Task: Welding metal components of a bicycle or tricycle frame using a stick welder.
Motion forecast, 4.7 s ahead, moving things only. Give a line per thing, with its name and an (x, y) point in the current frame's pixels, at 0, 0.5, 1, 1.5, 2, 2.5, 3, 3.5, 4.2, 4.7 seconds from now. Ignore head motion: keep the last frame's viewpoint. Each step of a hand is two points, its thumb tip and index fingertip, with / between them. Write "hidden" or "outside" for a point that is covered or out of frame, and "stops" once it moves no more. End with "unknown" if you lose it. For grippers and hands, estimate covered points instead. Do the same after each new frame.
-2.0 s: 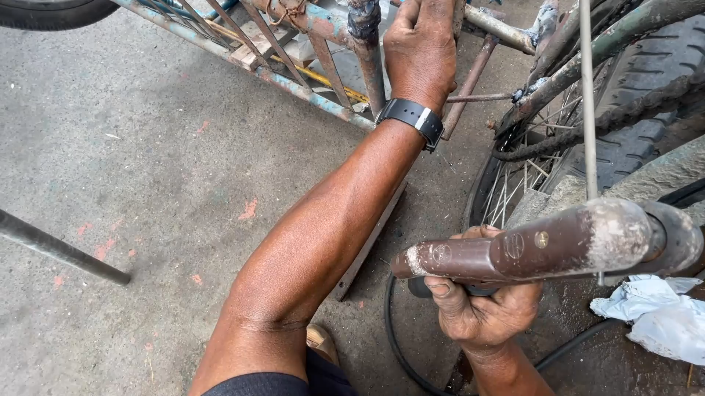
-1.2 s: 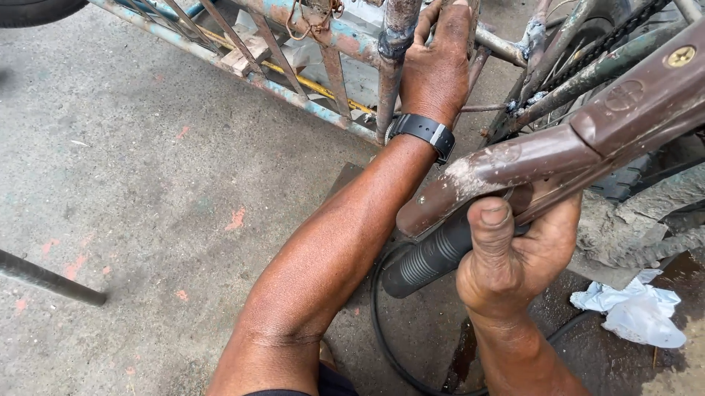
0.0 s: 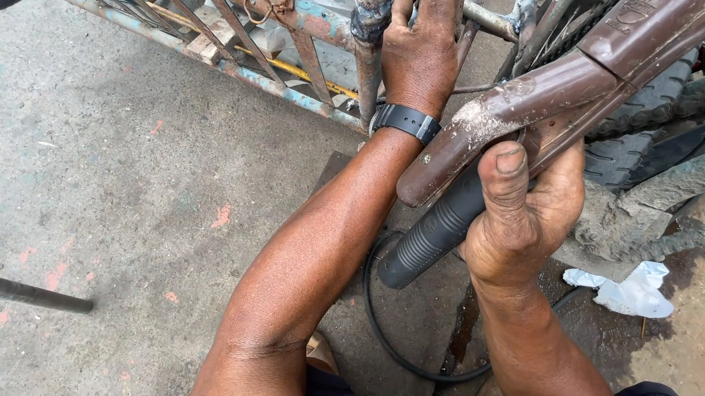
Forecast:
brown welding electrode holder with rod: (567, 93) (572, 98) (575, 98) (576, 100) (573, 93) (568, 92) (569, 97) (580, 113) (566, 81) (564, 81)
left hand: (464, 28)/outside (468, 30)/outside (465, 34)/outside (461, 35)/outside outside/(447, 10) (455, 3)/(446, 10) (463, 18)/(449, 5) outside/(448, 2) (453, 0)/(449, 9) outside/(447, 6)
right hand: (505, 151)/(536, 90) (513, 157)/(539, 89) (513, 155)/(543, 86) (514, 158)/(545, 87) (513, 146)/(542, 80) (512, 146)/(540, 78) (509, 150)/(531, 91) (517, 170)/(556, 99) (509, 134)/(534, 73) (508, 133)/(529, 80)

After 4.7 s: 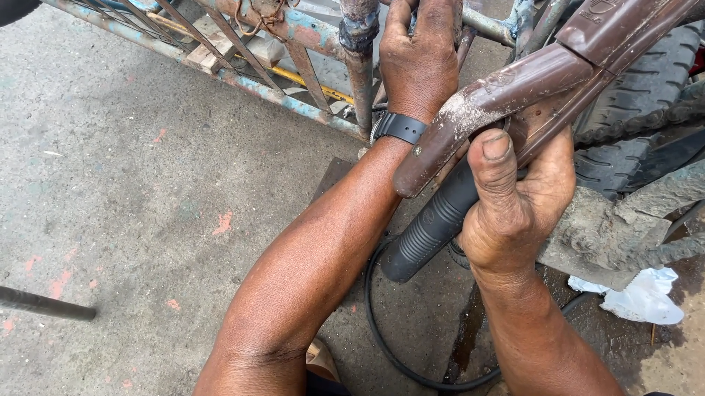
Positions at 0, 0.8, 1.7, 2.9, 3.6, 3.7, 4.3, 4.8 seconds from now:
brown welding electrode holder with rod: (550, 85) (562, 104) (546, 93) (545, 86) (543, 78) (542, 78) (544, 81) (551, 86)
left hand: outside/(438, 10) (456, 20)/outside (454, 33)/outside outside/(440, 6) (456, 28)/outside (448, 10)/outside outside/(440, 4) outside
right hand: (494, 138)/(516, 84) (500, 158)/(534, 94) (490, 145)/(512, 82) (490, 135)/(510, 81) (489, 129)/(509, 71) (489, 128)/(511, 72) (490, 131)/(508, 76) (493, 139)/(512, 86)

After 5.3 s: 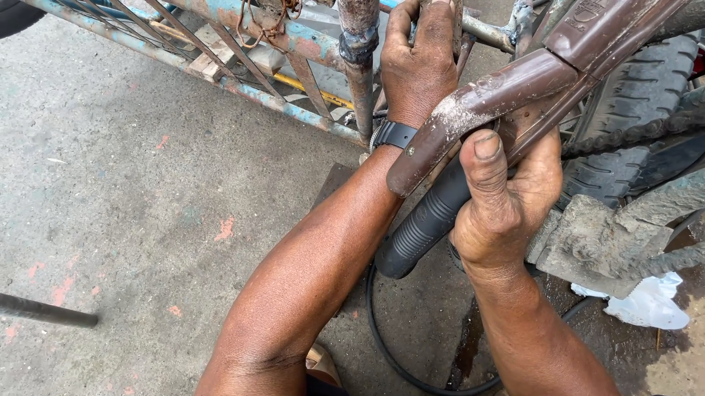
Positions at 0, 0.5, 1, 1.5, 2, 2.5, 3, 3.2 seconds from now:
brown welding electrode holder with rod: (540, 89) (537, 82) (538, 79) (533, 87) (495, 262) (472, 281) (482, 294) (451, 263)
short rusty metal bar: hidden hidden (457, 31) (457, 32) (461, 35) (467, 50) (436, 147) (327, 244)
left hand: (437, 3)/(437, 14) (450, 17)/(445, 10) (437, 3)/(437, 15) (439, 3)/(439, 15) (438, 2)/(439, 19) (434, 9)/(428, 36) (388, 176)/(382, 161) (294, 252)/(290, 239)
right hand: (485, 141)/(501, 93) (484, 130)/(506, 75) (486, 129)/(503, 75) (482, 137)/(508, 78) (422, 290)/(476, 240) (423, 305)/(469, 256) (433, 315)/(464, 261) (425, 304)/(444, 260)

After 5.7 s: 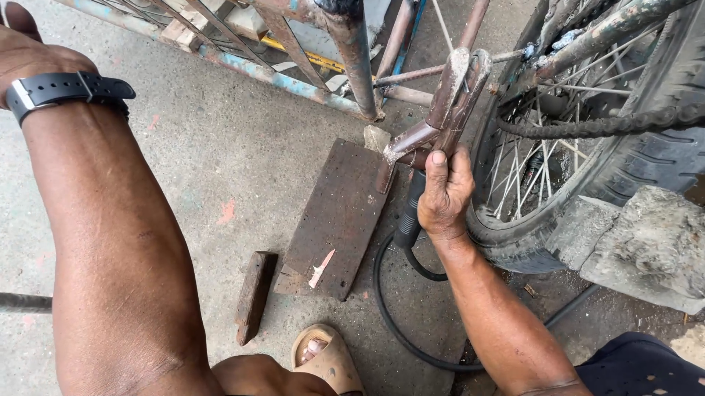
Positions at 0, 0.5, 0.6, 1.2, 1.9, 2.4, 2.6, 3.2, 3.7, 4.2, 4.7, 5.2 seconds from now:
brown welding electrode holder with rod: (443, 126) (425, 112) (423, 109) (417, 100) (418, 108) (418, 106) (414, 112) (414, 110) (416, 112) (417, 109) (419, 114) (423, 106)
right hand: (441, 156)/(433, 153) (423, 144)/(421, 140) (422, 141)/(421, 142) (414, 133)/(417, 131) (415, 140)/(419, 130) (415, 137)/(422, 124) (411, 142)/(420, 125) (410, 144)/(421, 126) (413, 145)/(424, 125) (415, 141)/(425, 122) (417, 147)/(427, 130) (420, 138)/(427, 123)

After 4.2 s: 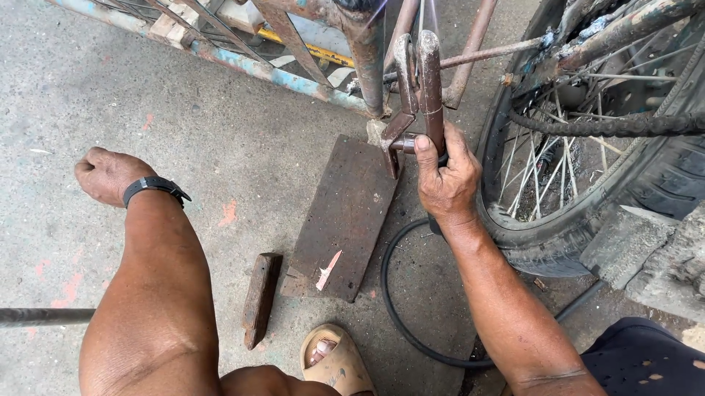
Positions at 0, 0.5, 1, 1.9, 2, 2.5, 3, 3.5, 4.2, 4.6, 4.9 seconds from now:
brown welding electrode holder with rod: (425, 106) (428, 112) (432, 103) (447, 106) (454, 97) (460, 97) (460, 98) (444, 103) (450, 97) stops
right hand: (424, 140)/(434, 119) (426, 147)/(437, 127) (430, 137)/(436, 121) (448, 139)/(439, 147) (452, 135)/(444, 146) (458, 129)/(449, 143) (459, 130)/(447, 135) (442, 136)/(436, 140) (447, 131)/(441, 133) stops

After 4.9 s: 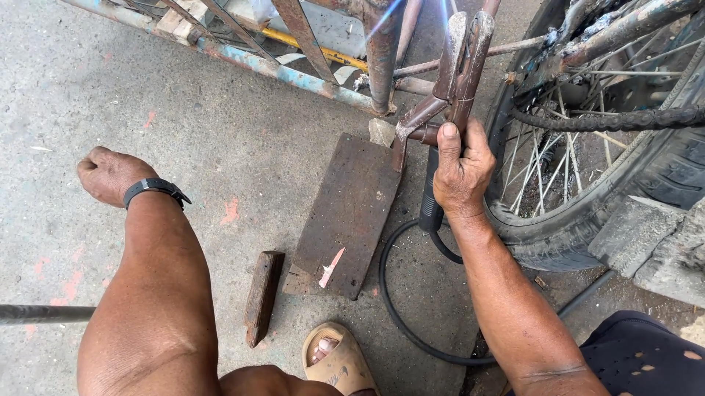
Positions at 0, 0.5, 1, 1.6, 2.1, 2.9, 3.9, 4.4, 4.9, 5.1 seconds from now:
brown welding electrode holder with rod: (454, 95) (455, 90) (452, 97) (434, 90) (437, 90) (443, 91) (447, 89) (443, 88) stops
right hand: (451, 127)/(446, 129) (452, 126)/(447, 123) (450, 131)/(445, 138) (432, 123)/(433, 118) (435, 124)/(435, 118) (439, 124)/(439, 123) (443, 123)/(441, 117) (440, 124)/(439, 117) stops

